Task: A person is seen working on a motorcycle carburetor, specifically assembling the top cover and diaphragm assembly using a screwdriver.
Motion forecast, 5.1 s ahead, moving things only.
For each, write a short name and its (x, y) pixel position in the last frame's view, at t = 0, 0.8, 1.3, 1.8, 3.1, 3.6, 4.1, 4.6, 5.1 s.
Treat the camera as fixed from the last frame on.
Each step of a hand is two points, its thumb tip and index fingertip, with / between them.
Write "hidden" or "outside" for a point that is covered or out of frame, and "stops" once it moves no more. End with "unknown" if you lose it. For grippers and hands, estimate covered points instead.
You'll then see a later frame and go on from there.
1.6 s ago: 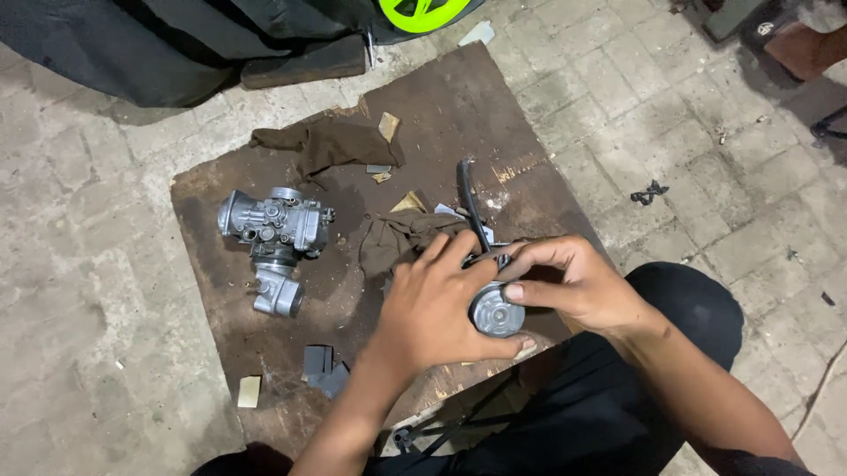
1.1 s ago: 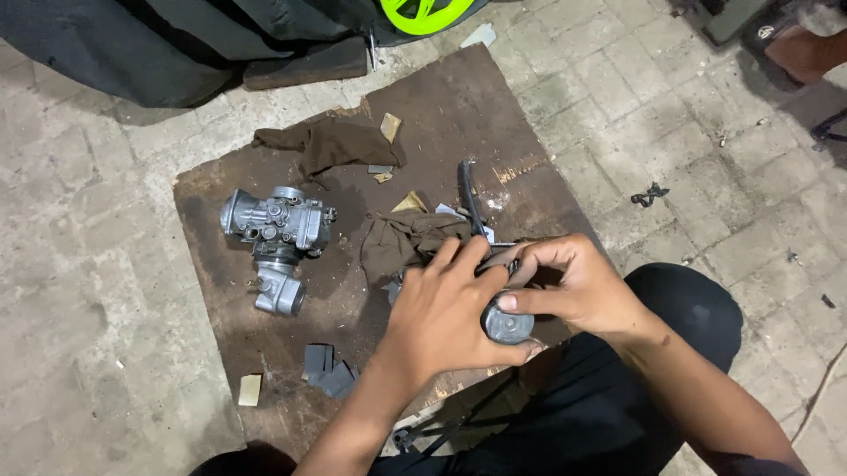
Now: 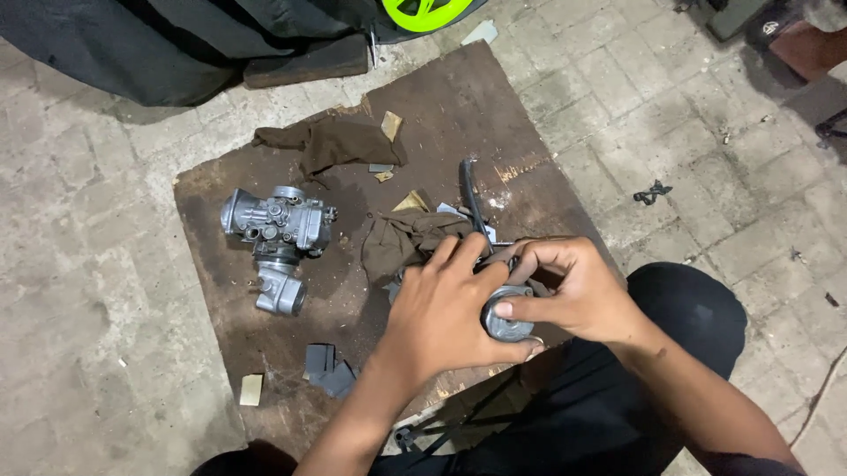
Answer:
silver carburetor with round top cover: (508, 313) (502, 304) (499, 295) (501, 295) (504, 303) (502, 308) (507, 315) (506, 311) (500, 305)
left hand: (532, 351)/(505, 274) (518, 337)/(486, 283) (529, 354)/(483, 277) (513, 343)/(488, 264) (524, 356)/(491, 263) (525, 363)/(487, 281) (510, 366)/(502, 280) (513, 364)/(505, 268) (509, 353)/(488, 282)
right hand: (502, 313)/(518, 299) (497, 308)/(508, 287) (496, 325)/(500, 279) (503, 322)/(502, 276) (502, 315)/(508, 282) (505, 305)/(507, 286) (515, 313)/(516, 295) (508, 305)/(514, 293) (497, 292)/(502, 285)

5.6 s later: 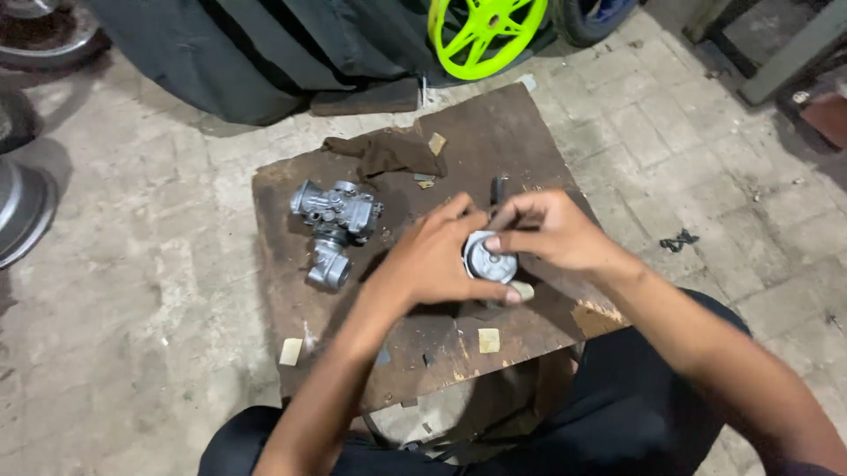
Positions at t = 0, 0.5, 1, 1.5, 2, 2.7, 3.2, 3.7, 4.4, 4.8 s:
silver carburetor with round top cover: (491, 259) (473, 252) (470, 256) (467, 258) stops
small dark sandpaper scrap: hidden hidden hidden hidden hidden hidden hidden hidden (514, 273) (488, 260)
left hand: (506, 300)/(483, 245) (491, 294)/(461, 243) (486, 295)/(460, 244) (482, 300)/(454, 247) (478, 305)/(451, 253) (475, 302)/(452, 248) (475, 302)/(447, 250) (484, 303)/(449, 246) (488, 299)/(447, 249) (493, 305)/(456, 239)
right hand: (487, 253)/(488, 236) (471, 252)/(470, 230) (463, 249)/(467, 235) (472, 251)/(471, 234) (458, 251)/(462, 242) (476, 257)/(474, 240) (493, 246)/(489, 245) (594, 299)/(597, 302) (530, 284)/(528, 278) (501, 270)/(494, 266)

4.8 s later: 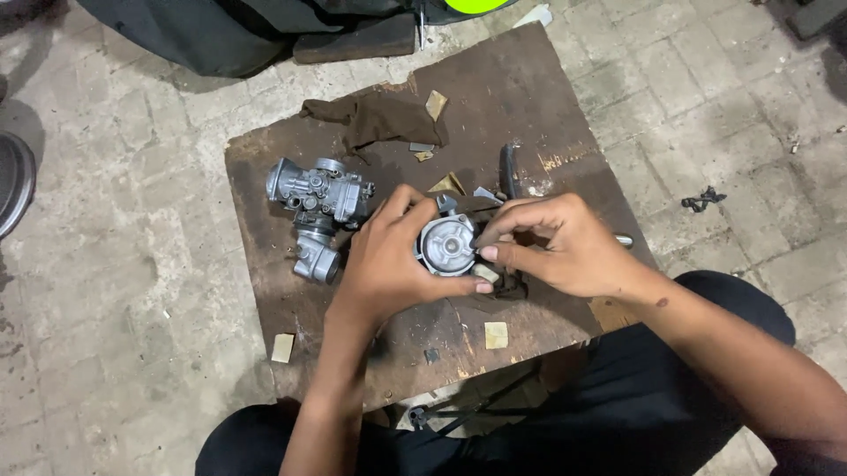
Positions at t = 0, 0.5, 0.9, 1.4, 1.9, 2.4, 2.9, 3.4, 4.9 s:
small dark sandpaper scrap: (476, 246) (479, 238) (472, 254) (473, 247) (473, 240) (472, 249) (487, 221) (480, 234) (474, 218)
right hand: (491, 257)/(483, 252) (488, 248)/(484, 242) (481, 264)/(485, 261) (481, 255)/(483, 250) (488, 247)/(484, 243) (482, 256)/(480, 252) (499, 227)/(500, 223) (491, 244)/(484, 239) (485, 224)/(481, 220)

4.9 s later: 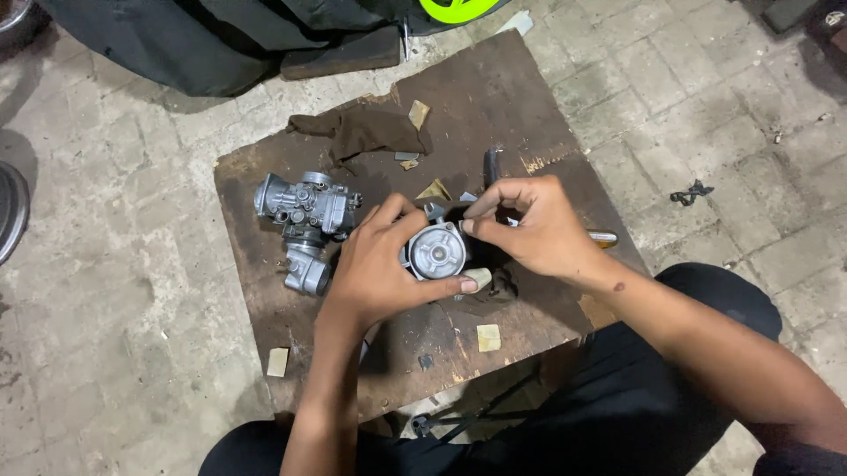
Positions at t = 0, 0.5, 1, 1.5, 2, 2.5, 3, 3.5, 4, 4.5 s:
small dark sandpaper scrap: (462, 222) (461, 238) (467, 253) (469, 249) (469, 238) (469, 250) (469, 241) (470, 237) (473, 248) (478, 249)
right hand: (473, 228)/(469, 224) (474, 246)/(468, 245) (479, 260)/(474, 256) (481, 256)/(475, 252) (480, 245)/(476, 240) (477, 260)/(477, 254) (478, 251)/(475, 244) (483, 250)/(476, 241) (484, 259)/(476, 252) (490, 259)/(481, 251)

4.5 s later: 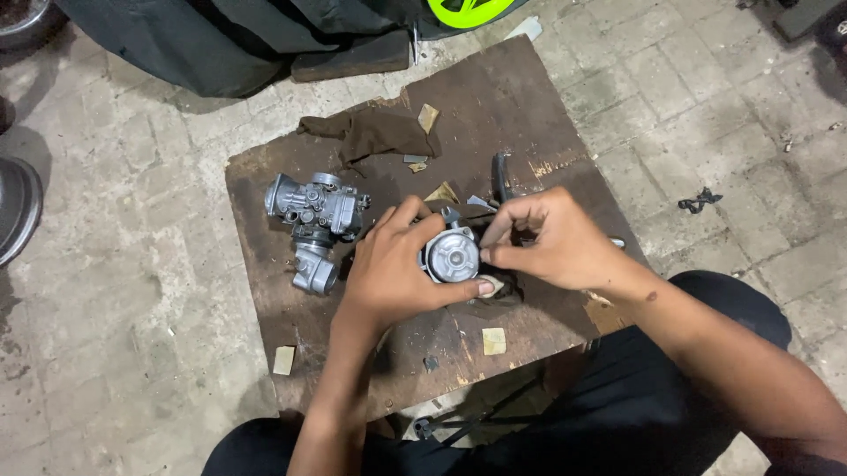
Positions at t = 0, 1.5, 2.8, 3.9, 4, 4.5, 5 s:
small dark sandpaper scrap: (482, 250) (471, 259) (470, 255) (461, 258) (459, 264) (462, 274) (465, 266)
right hand: (494, 260)/(485, 252) (485, 264)/(484, 264) (477, 255)/(481, 258) (467, 258)/(468, 261) (462, 262)/(468, 267) (462, 276)/(467, 276) (463, 267)/(467, 266)

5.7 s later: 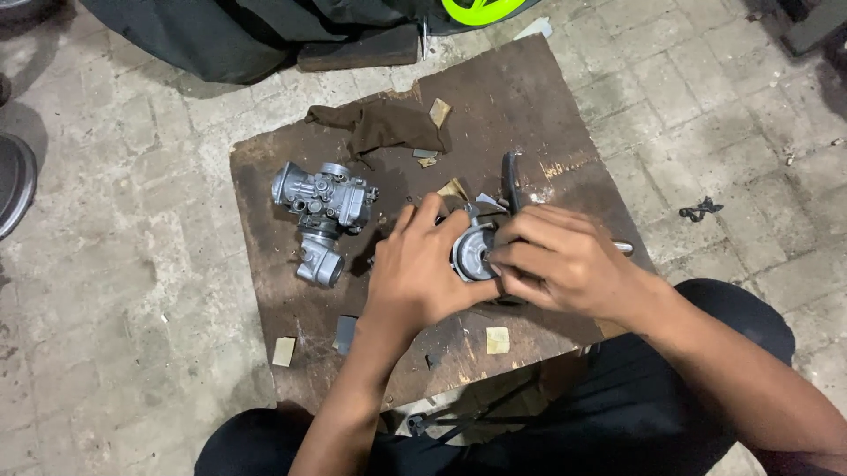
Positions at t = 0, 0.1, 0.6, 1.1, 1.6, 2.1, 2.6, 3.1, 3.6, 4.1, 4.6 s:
silver carburetor with round top cover: (476, 254) (476, 253) (479, 256) (481, 260) (486, 254) (480, 269) (490, 258) (491, 279) (495, 270) stops
small dark sandpaper scrap: (488, 258) (488, 252) (490, 258) (491, 265) (493, 255) (487, 273) (496, 261) (516, 257) (507, 271) stops
left hand: (504, 287)/(456, 250) (504, 285)/(456, 250) (501, 289)/(459, 252) (502, 292)/(462, 254) (495, 283)/(462, 253) (490, 306)/(464, 258) (507, 290)/(465, 255) (498, 309)/(473, 262) (513, 305)/(471, 258) (506, 301)/(472, 256) (501, 303)/(474, 258)
right hand: (497, 258)/(500, 264) (495, 254)/(500, 255) (493, 262)/(500, 260) (495, 267)/(503, 268) (507, 266)/(505, 265) (511, 269)/(505, 276) (504, 269)/(502, 267) (536, 260)/(527, 260) (524, 282)/(521, 274) (512, 269)/(512, 272) (516, 276)/(513, 281)

